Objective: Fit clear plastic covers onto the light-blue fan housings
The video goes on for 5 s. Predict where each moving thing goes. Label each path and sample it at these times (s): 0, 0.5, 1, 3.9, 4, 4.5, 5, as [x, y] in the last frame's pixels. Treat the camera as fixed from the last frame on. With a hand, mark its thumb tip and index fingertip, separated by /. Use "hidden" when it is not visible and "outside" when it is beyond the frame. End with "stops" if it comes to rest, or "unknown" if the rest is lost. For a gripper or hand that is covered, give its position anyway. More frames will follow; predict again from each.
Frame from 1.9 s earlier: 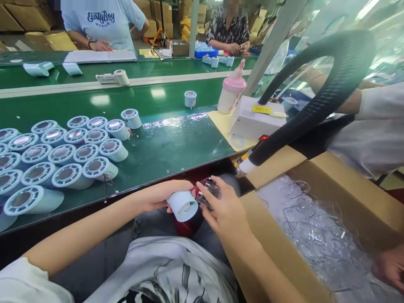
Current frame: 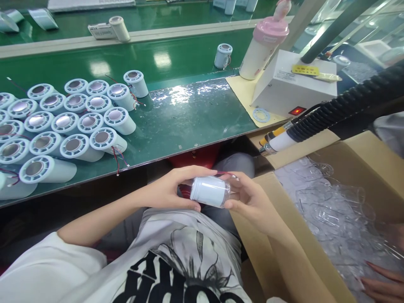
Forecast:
light-blue fan housing: [208, 191] [207, 191] [208, 192] [184, 48] stops
clear plastic cover: [215, 192] [213, 192] [214, 193] [184, 51] stops
light-blue fan housing: [136, 83] [136, 83] [136, 83] [180, 171] [183, 186] [188, 196] [197, 182]
clear plastic cover: hidden hidden hidden [232, 190] [217, 188] [213, 181] [209, 187]
left hand: [199, 212]/[219, 172] [199, 210]/[217, 172] [198, 211]/[217, 174] [176, 148]/[182, 170] [184, 163]/[189, 178] [204, 187]/[201, 192] [202, 203]/[208, 171]
right hand: [221, 201]/[220, 181] [223, 183]/[219, 181] [222, 171]/[207, 192] [235, 195]/[221, 177] [224, 198]/[212, 179] [210, 186]/[200, 174] [213, 181]/[214, 192]

